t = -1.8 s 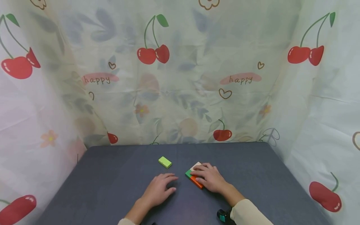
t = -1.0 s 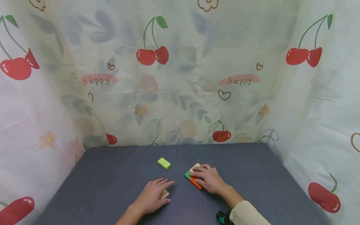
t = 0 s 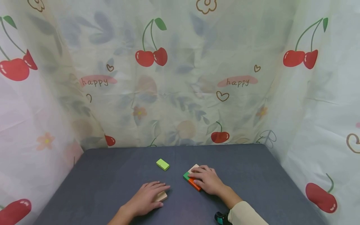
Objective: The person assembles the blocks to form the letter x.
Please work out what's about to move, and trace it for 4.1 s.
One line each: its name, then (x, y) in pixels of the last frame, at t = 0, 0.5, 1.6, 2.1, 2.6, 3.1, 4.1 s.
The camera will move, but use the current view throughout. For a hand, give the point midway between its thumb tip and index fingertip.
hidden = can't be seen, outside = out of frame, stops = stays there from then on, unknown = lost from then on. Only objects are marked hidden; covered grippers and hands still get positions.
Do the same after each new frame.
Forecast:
plain wooden rectangular block: (161, 196) (160, 195) (159, 194) (159, 194) (160, 193) (162, 190) (164, 185)
left hand: (169, 192) (165, 191) (164, 192) (164, 192) (165, 190) (166, 187) (168, 181)

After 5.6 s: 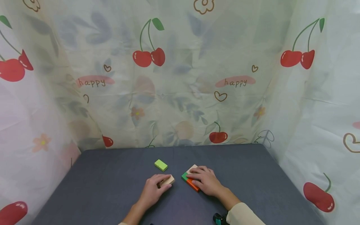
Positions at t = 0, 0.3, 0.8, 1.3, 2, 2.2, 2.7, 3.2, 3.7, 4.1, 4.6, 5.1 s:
plain wooden rectangular block: (168, 181) (169, 181) (171, 181) (174, 181) (176, 181) (177, 181) (178, 182) stops
left hand: (172, 178) (173, 177) (175, 177) (177, 177) (180, 178) (181, 178) (182, 178) stops

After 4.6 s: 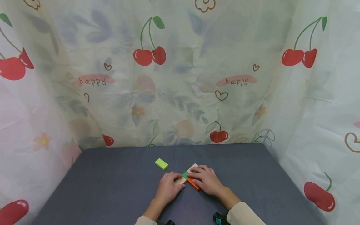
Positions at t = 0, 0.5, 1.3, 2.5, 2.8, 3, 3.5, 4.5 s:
left hand: (184, 178) (185, 178) (181, 178) (174, 172) (171, 169) (169, 167) (165, 165) (165, 165)

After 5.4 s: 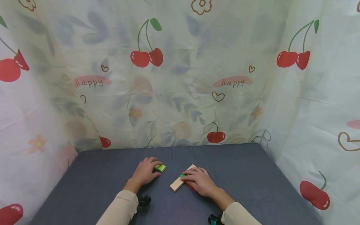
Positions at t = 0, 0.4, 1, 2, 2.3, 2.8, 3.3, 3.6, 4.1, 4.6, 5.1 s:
lime green rectangular block: (160, 167) (159, 168) (159, 169) (161, 167) (162, 167) (165, 169) (168, 170) (170, 171) (173, 172) stops
left hand: (162, 167) (162, 167) (163, 167) (164, 166) (165, 166) (169, 167) (172, 169) (174, 170) (177, 170) stops

